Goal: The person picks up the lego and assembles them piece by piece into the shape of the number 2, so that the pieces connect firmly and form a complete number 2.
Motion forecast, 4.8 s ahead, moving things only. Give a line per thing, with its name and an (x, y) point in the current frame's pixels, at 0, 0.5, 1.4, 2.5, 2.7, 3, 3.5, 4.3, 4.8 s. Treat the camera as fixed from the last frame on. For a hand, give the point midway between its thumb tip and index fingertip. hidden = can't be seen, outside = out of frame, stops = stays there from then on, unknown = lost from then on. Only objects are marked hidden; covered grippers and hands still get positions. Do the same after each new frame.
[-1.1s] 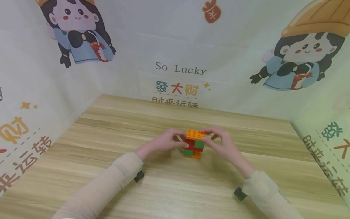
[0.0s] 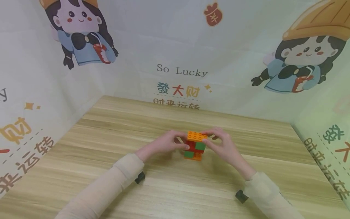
orange, green and red lego assembly: (195, 147) (195, 147) (195, 144) (196, 140) (195, 139) (195, 139) (195, 138) (195, 143) (195, 147)
left hand: (186, 142) (186, 142) (186, 138) (186, 135) (186, 135) (185, 135) (184, 137) (183, 143) (183, 148)

